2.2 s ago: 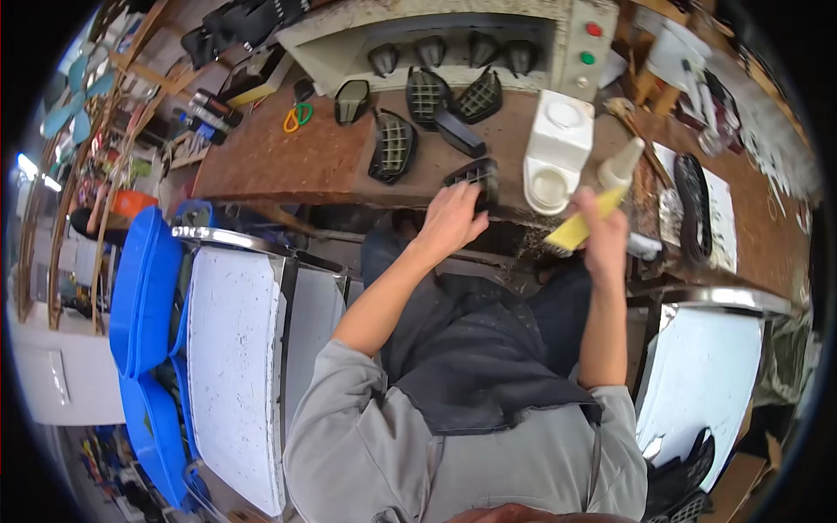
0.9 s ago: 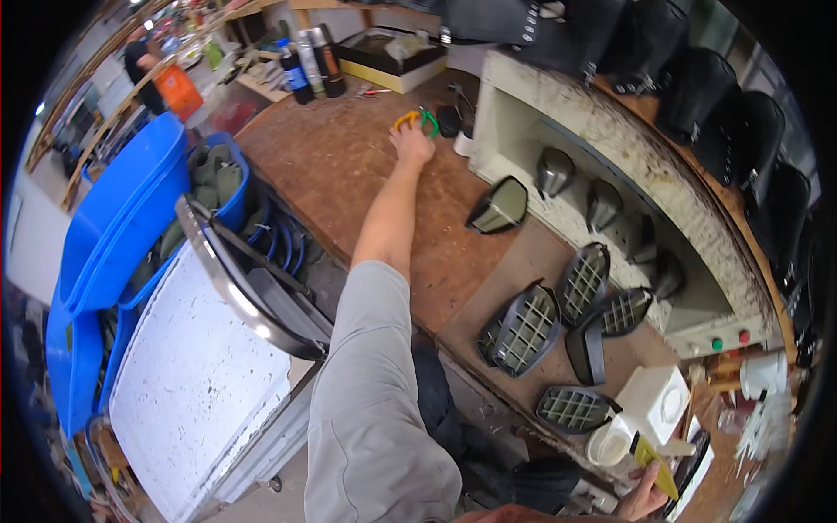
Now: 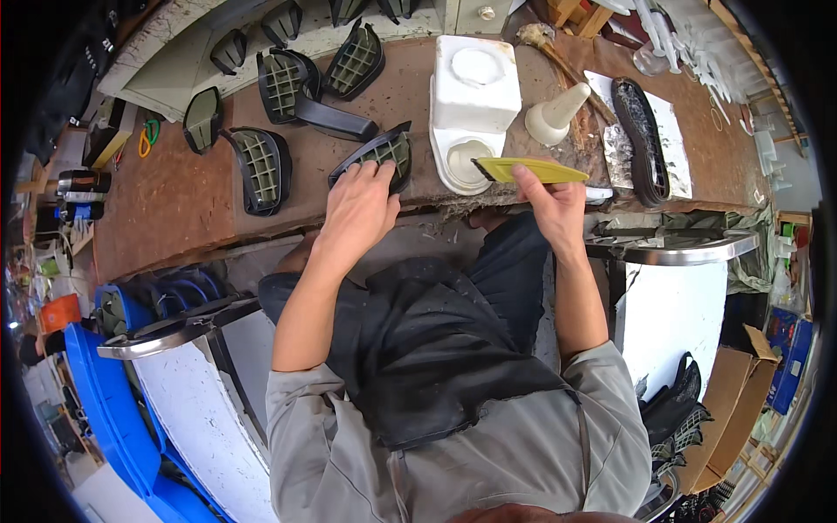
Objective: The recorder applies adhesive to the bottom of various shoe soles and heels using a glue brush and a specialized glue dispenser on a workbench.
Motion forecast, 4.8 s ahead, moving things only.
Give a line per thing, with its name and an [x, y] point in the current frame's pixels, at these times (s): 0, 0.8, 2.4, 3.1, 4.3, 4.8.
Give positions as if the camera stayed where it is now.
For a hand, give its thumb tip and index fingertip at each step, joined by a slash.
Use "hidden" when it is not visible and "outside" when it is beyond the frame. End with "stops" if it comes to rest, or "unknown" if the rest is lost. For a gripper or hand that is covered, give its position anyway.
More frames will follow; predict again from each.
yellow glue brush: [530, 171] [529, 180] [570, 407] [532, 458] [577, 120] [492, 73]
black and olive shoe heel: [377, 157] [392, 235] [376, 312] [401, 295] [434, 157] [441, 165]
left hand: [394, 198]/[390, 165] [419, 265]/[404, 242] [436, 334]/[416, 324] [437, 332]/[419, 315] [377, 187]/[426, 155] [376, 184]/[433, 159]
right hand: [519, 170]/[517, 170] [513, 175]/[508, 176] [568, 428]/[576, 400] [515, 469]/[514, 459] [582, 110]/[571, 113] [478, 70]/[481, 76]

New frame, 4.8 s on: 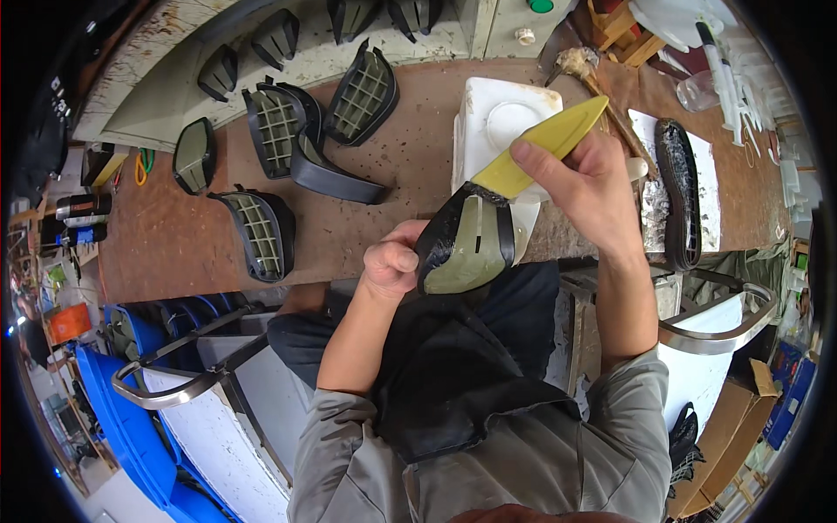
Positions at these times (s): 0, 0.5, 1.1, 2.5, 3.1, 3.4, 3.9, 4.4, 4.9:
yellow glue brush: [539, 148] [623, 243] [541, 255] [528, 494] outside outside [550, 516] [504, 447] [480, 424]
black and olive shoe heel: [466, 242] [417, 306] [380, 317] [410, 471] [428, 473] [442, 488] [436, 475] [401, 440] [361, 392]
left hand: [392, 268]/[456, 236] [382, 376]/[401, 311] [409, 370]/[380, 322] [334, 477]/[375, 454] [347, 468]/[369, 453] [362, 463]/[397, 476] [369, 453]/[395, 451] [308, 396]/[349, 376] [374, 451]/[334, 360]
right hand: [523, 146]/[523, 146] [612, 231]/[603, 221] [529, 251]/[525, 255] [536, 512]/[531, 490] outside outside outside [492, 435]/[472, 437] [477, 380]/[462, 406]

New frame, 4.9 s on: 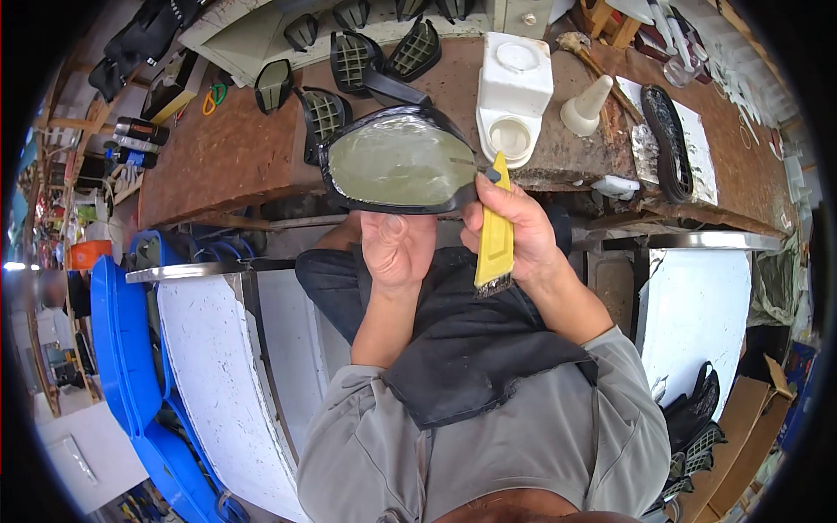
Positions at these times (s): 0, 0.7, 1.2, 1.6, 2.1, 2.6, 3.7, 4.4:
yellow glue brush: [496, 229] [540, 150] [545, 139] [510, 240] [528, 281] [556, 238] [593, 278] [548, 281]
black and olive shoe heel: [399, 162] [402, 157] [412, 152] [407, 172] [422, 174] [447, 177] [424, 217] [417, 190]
left hand: [397, 223]/[382, 148] [397, 209]/[387, 160] [425, 215]/[408, 159] [409, 248]/[409, 180] [375, 232]/[404, 163] [357, 209]/[397, 162] [401, 319]/[410, 198] [339, 203]/[382, 157]
right hand: [491, 174]/[479, 197] [532, 152]/[531, 146] [539, 131]/[538, 139] [523, 233]/[523, 208] [553, 288]/[554, 265] [566, 278]/[561, 237] [612, 296]/[596, 270] [547, 320]/[542, 276]

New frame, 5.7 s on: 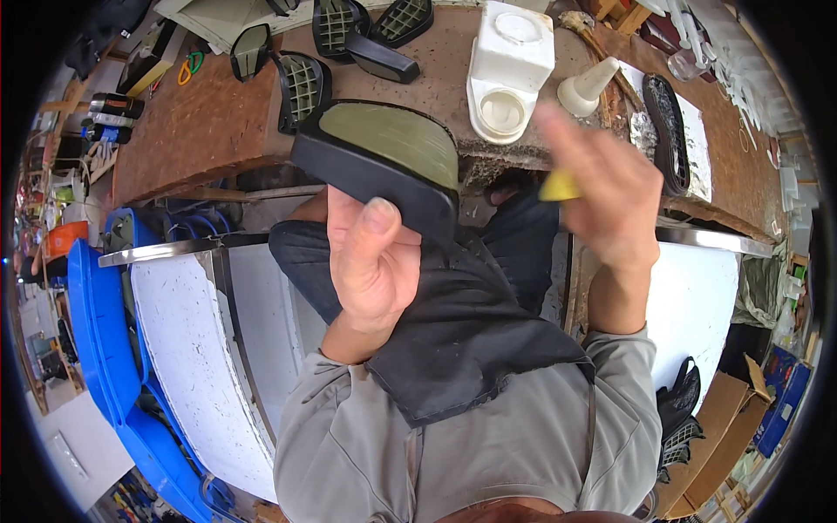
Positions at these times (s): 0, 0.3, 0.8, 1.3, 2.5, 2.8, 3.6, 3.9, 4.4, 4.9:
yellow glue brush: [560, 187] [611, 177] [565, 272] [471, 184] [523, 135] [557, 122] [568, 135] [517, 214] [504, 373] [529, 335]
black and olive shoe heel: [379, 163] [424, 170] [385, 157] [211, 117] [208, 90] stops
black and olive shoe heel: [303, 89] [303, 89] [303, 89] [303, 89] [306, 70] [307, 61] [390, 172] [408, 206] [419, 214] [408, 214]
left hand: [370, 212]/[371, 135] [344, 184]/[396, 140] [298, 174]/[345, 131] [191, 125]/[204, 106] [332, 74]/[301, 78] [330, 77]/[307, 75] [428, 217]/[417, 184] [448, 261]/[435, 212] [444, 262]/[418, 222] [448, 266]/[441, 237]
right hand: [566, 172]/[541, 121] [622, 186]/[609, 126] [566, 287]/[572, 239] [466, 186]/[462, 133] [517, 132]/[512, 122] [551, 119]/[546, 116] [564, 126]/[552, 126] [510, 240]/[509, 205] [492, 378]/[482, 370] [514, 348]/[511, 316]

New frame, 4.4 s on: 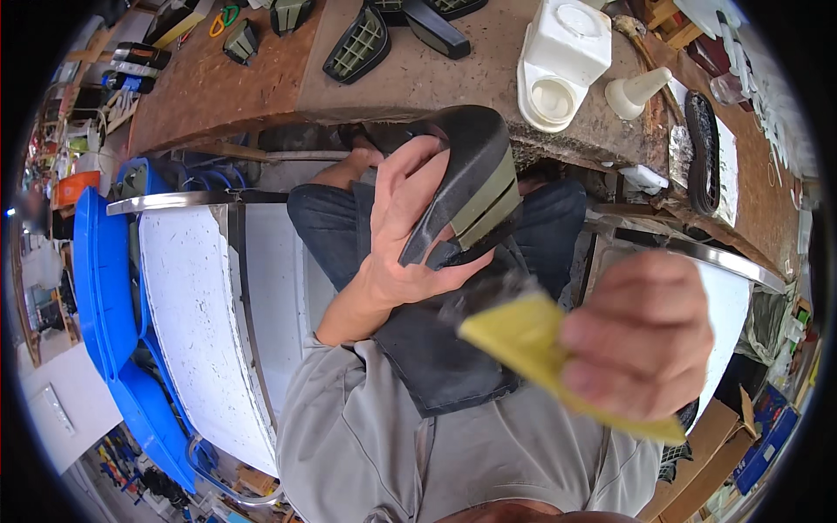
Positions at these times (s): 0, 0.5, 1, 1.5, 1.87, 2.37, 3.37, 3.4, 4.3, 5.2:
yellow glue brush: [562, 362] [592, 324] [623, 250] [601, 335] [631, 124] [578, 118] [522, 352] [520, 379] [593, 424] [527, 194]
black and olive shoe heel: [464, 187] [457, 185] [444, 173] [463, 154] [404, 127] [425, 115] [440, 171] [441, 176] [429, 277] [418, 122]
left hand: [482, 241]/[464, 195] [490, 244]/[492, 212] [504, 275]/[485, 183] [439, 264]/[417, 136] [324, 139]/[370, 88] [367, 120]/[403, 89] [336, 146]/[399, 104] [333, 148]/[396, 107] [341, 221]/[382, 188] [372, 172]/[402, 102]
right hand: [546, 367]/[544, 356] [572, 336]/[579, 302] [627, 311]/[626, 269] [604, 342]/[602, 301] [634, 119]/[621, 118] [570, 112]/[569, 114] [518, 348]/[514, 341] [526, 362]/[526, 349] [585, 424]/[570, 393] [526, 132]/[508, 152]

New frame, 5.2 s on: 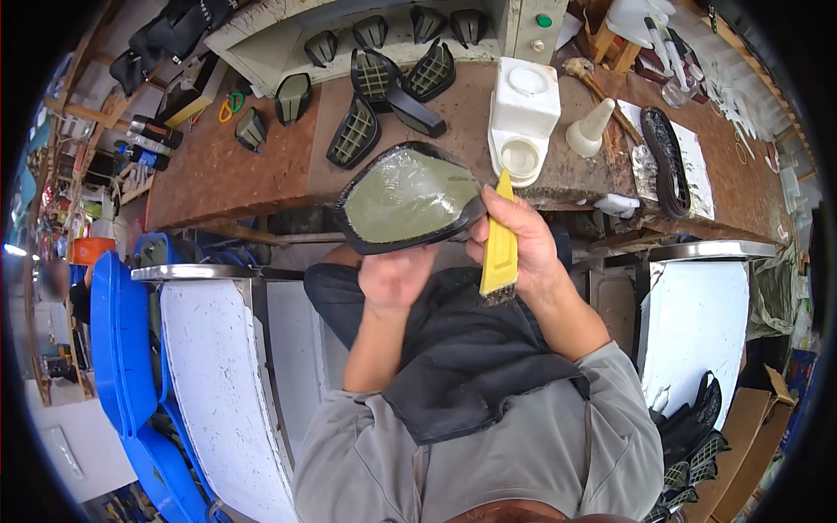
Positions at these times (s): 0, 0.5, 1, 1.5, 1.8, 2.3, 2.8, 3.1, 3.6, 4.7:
yellow glue brush: [500, 239] [525, 219] [543, 167] [520, 153] [545, 261] [592, 289] [562, 276] [572, 301] [619, 152] [574, 112]
black and olive shoe heel: [409, 197] [397, 172] [417, 177] [431, 195] [430, 194] [459, 207] [474, 219] [478, 209] [484, 82] [487, 146]
left hand: [379, 240]/[395, 183] [384, 211]/[385, 168] [425, 215]/[419, 174] [454, 262]/[431, 182] [420, 258]/[425, 192] [396, 238]/[435, 190] [399, 225]/[436, 191] [402, 211]/[431, 181] [454, 103]/[465, 81] [449, 180]/[476, 145]
right hand: [491, 191]/[479, 209] [536, 193]/[519, 210] [536, 164]/[535, 165] [515, 177]/[512, 159] [556, 271]/[553, 238] [592, 315]/[587, 279] [563, 308]/[566, 270] [581, 322]/[583, 304] [623, 150]/[619, 143] [579, 117]/[574, 102]

